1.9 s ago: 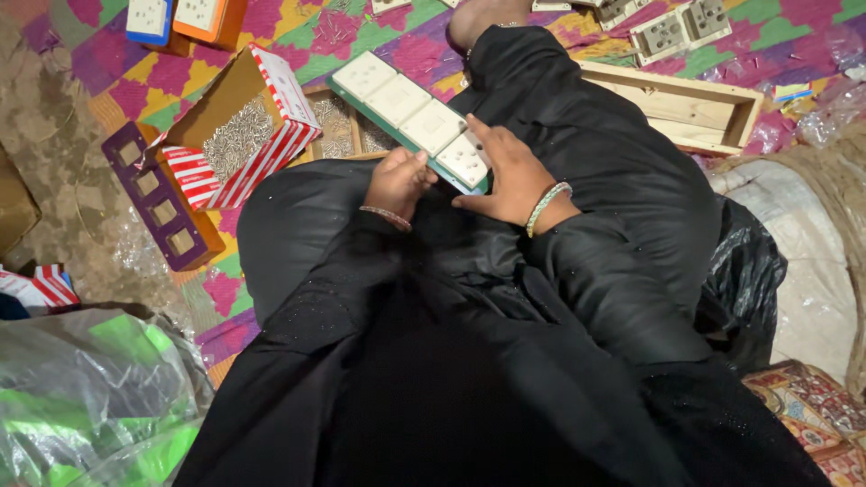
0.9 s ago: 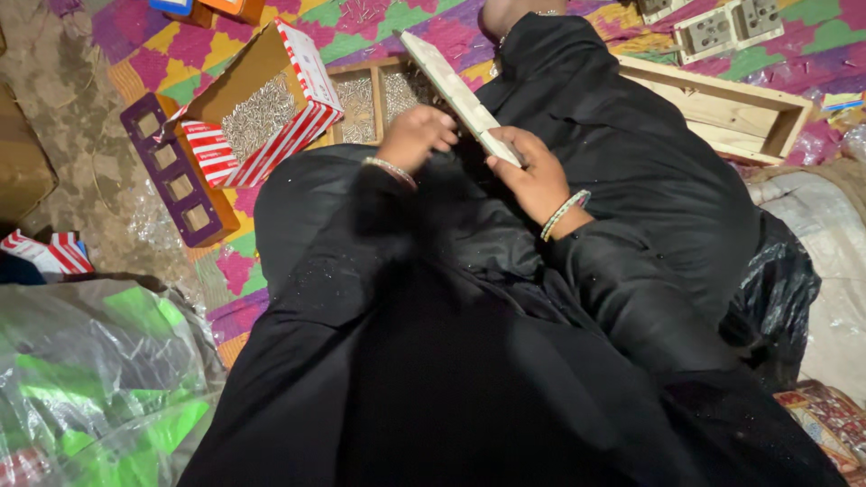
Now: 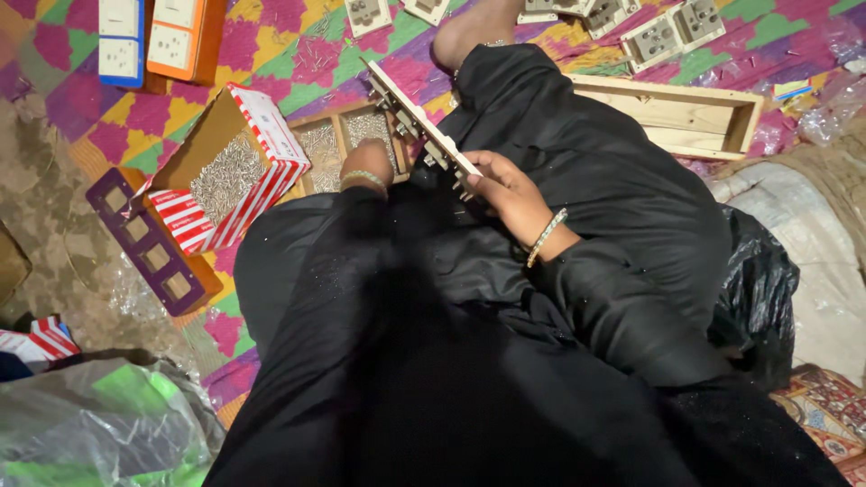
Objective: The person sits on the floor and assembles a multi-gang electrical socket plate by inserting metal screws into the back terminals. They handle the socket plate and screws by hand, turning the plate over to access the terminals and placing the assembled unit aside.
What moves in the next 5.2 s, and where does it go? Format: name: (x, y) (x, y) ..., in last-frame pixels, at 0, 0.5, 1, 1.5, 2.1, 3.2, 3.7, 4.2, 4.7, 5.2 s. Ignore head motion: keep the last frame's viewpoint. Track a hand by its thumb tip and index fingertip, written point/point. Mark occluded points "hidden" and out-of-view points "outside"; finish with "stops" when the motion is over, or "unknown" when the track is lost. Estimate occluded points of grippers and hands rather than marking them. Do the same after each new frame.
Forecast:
green socket plate with white modules: (419, 124) (429, 129) (432, 128) (438, 136) (439, 134) (439, 138) stops
small metal screw: hidden (413, 147) (455, 167) (454, 167) (455, 166) hidden hidden hidden hidden hidden
left hand: (391, 150)/(382, 151) (409, 150)/(405, 148) (452, 166)/(450, 161) (450, 161)/(452, 158) (453, 162)/(451, 161) (464, 175)/(462, 170) (443, 174)/(458, 163) (444, 176)/(462, 166) (381, 165)/(372, 158) (385, 158)/(383, 153)
right hand: (470, 177)/(457, 164) (477, 164)/(462, 156) (482, 165)/(468, 158) (477, 170)/(465, 162) (482, 170)/(469, 162) (479, 170)/(467, 164) (480, 172)/(468, 166) (480, 172)/(468, 166) (480, 167)/(468, 159) (488, 159)/(468, 155)

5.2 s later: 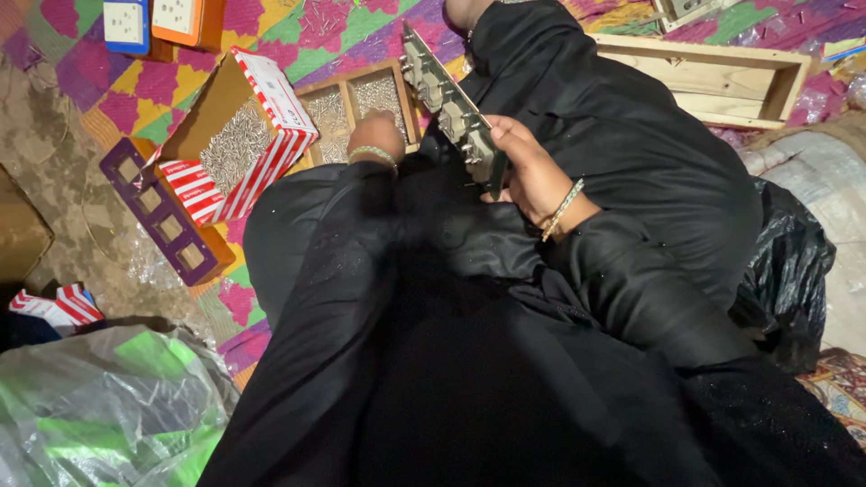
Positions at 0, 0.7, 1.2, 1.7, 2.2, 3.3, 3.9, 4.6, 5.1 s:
left hand: (392, 127)/(391, 122) (454, 161)/(452, 161) (458, 160)/(455, 159) (459, 161)/(456, 158) (459, 165)/(459, 161) (457, 156)/(456, 145) (453, 154)/(453, 142) (460, 158)/(454, 147) (387, 135)/(380, 126)
right hand: (496, 127)/(476, 123) (519, 105)/(466, 128) (525, 107)/(469, 127) (523, 110)/(471, 124) (524, 109)/(472, 124) (516, 109)/(464, 131) (515, 111)/(467, 130) (513, 112)/(465, 130) (504, 122)/(478, 109)

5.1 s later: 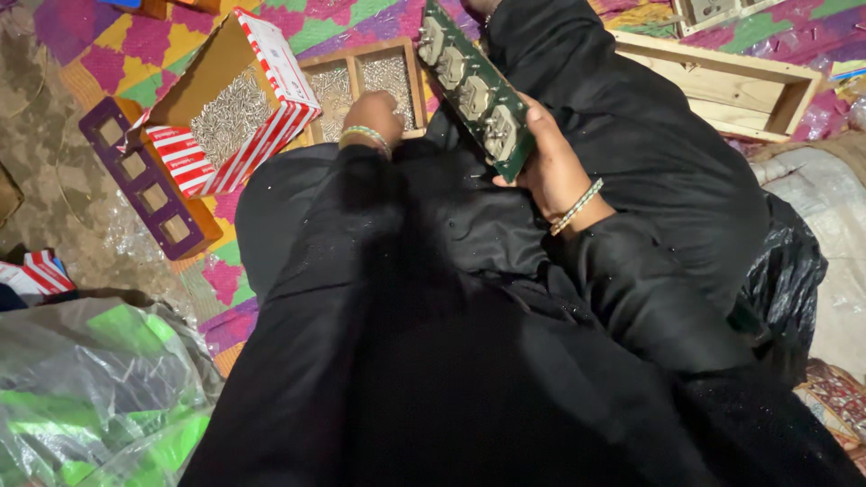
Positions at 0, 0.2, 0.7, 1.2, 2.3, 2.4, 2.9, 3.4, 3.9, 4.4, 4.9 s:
green socket plate with white modules: (472, 91) (476, 91) (471, 79) (470, 75) (474, 75) (473, 73) (475, 73) (474, 73) (475, 73) (478, 74) (484, 67)
left hand: (398, 115)/(391, 106) (404, 114)/(403, 108) (400, 103)/(399, 105) (490, 113)/(486, 108) (498, 111)/(498, 104) (501, 116)/(500, 108) (490, 120)/(501, 103) (484, 123)/(503, 102) (488, 122)/(506, 103) (429, 87)/(428, 71) (397, 124)/(389, 115)
right hand: (535, 109)/(505, 94) (510, 154)/(510, 94) (509, 133)/(510, 90) (510, 130)/(521, 105) (503, 136)/(515, 111) (504, 135)/(515, 111) (504, 137)/(515, 112) (504, 136)/(515, 112) (505, 135)/(516, 109) (512, 142)/(524, 91) (519, 135)/(539, 78)

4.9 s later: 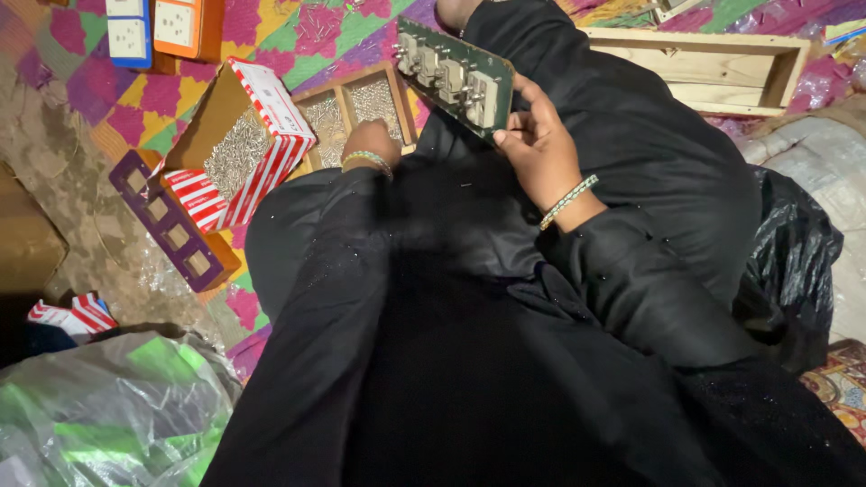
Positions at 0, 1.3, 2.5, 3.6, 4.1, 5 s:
left hand: (390, 139)/(382, 131) (483, 133)/(479, 132) (491, 142)/(489, 134) (478, 131)/(475, 121) stops

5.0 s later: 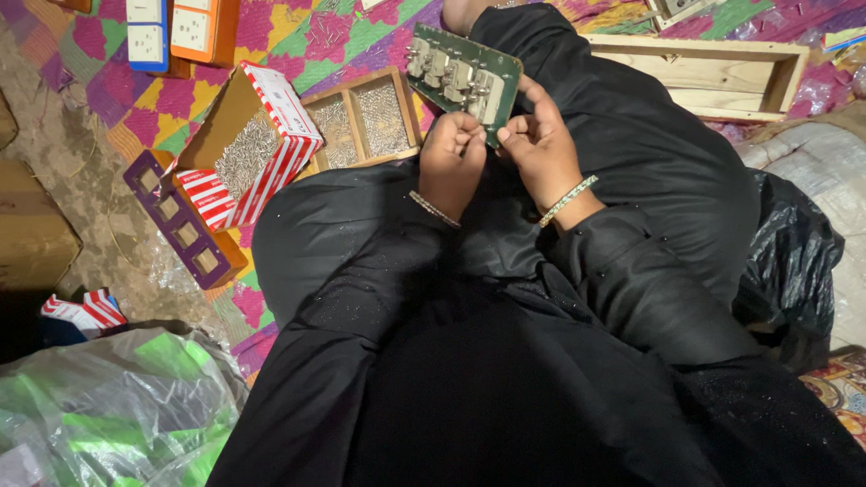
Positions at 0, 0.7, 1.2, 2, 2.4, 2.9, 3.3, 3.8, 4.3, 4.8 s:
green socket plate with white modules: (464, 80) (463, 80) (457, 73) (459, 76) (456, 80) (462, 85) (491, 90) (505, 95) (475, 131) (415, 290)
left hand: (484, 136)/(478, 123) (481, 135)/(477, 122) (488, 117)/(488, 75) (483, 116)/(488, 91) (438, 155)/(431, 127) (435, 190)/(426, 158) (460, 183)/(451, 163) (479, 190)/(473, 171) (396, 177)/(368, 157) (410, 320)/(455, 238)
right hand: (500, 134)/(516, 79) (499, 135)/(515, 81) (493, 141)/(501, 85) (491, 145)/(496, 93) (492, 140)/(499, 88) (522, 120)/(537, 83) (559, 124)/(570, 89) (588, 105)/(580, 86) (592, 124)/(573, 103) (429, 347)/(394, 337)

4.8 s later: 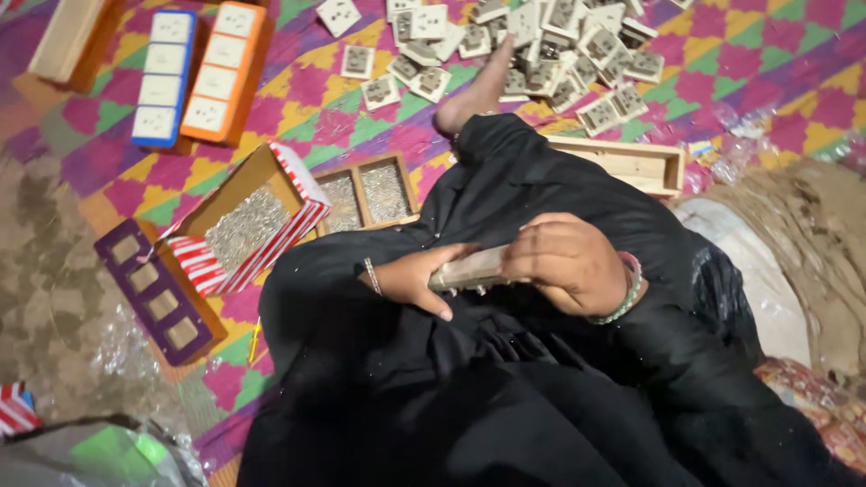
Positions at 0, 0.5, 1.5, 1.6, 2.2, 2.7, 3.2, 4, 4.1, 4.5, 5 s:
green socket plate with white modules: (476, 268) (469, 214) (439, 183) (437, 183) (428, 179) (373, 155) (485, 186) stops
long open wooden box: (620, 164) (620, 164) (606, 174) (610, 168) (647, 95) (537, 158) (546, 171) (535, 190) stops
left hand: (447, 320)/(476, 247) (447, 277)/(462, 223) (452, 234)/(444, 198) (453, 231)/(445, 197) (436, 220)/(433, 193) (407, 210)/(382, 172) (479, 231)/(459, 167) (489, 230)/(464, 174) stops
right hand: (530, 278)/(505, 270) (647, 115)/(663, 97) (679, 165)/(712, 162) (682, 161)/(714, 157) (716, 135)/(744, 135) (581, 135)/(592, 118) (550, 130)/(543, 131) (558, 129)/(540, 141) (562, 128)/(540, 140) (557, 130)/(542, 139) (549, 138)/(542, 139)

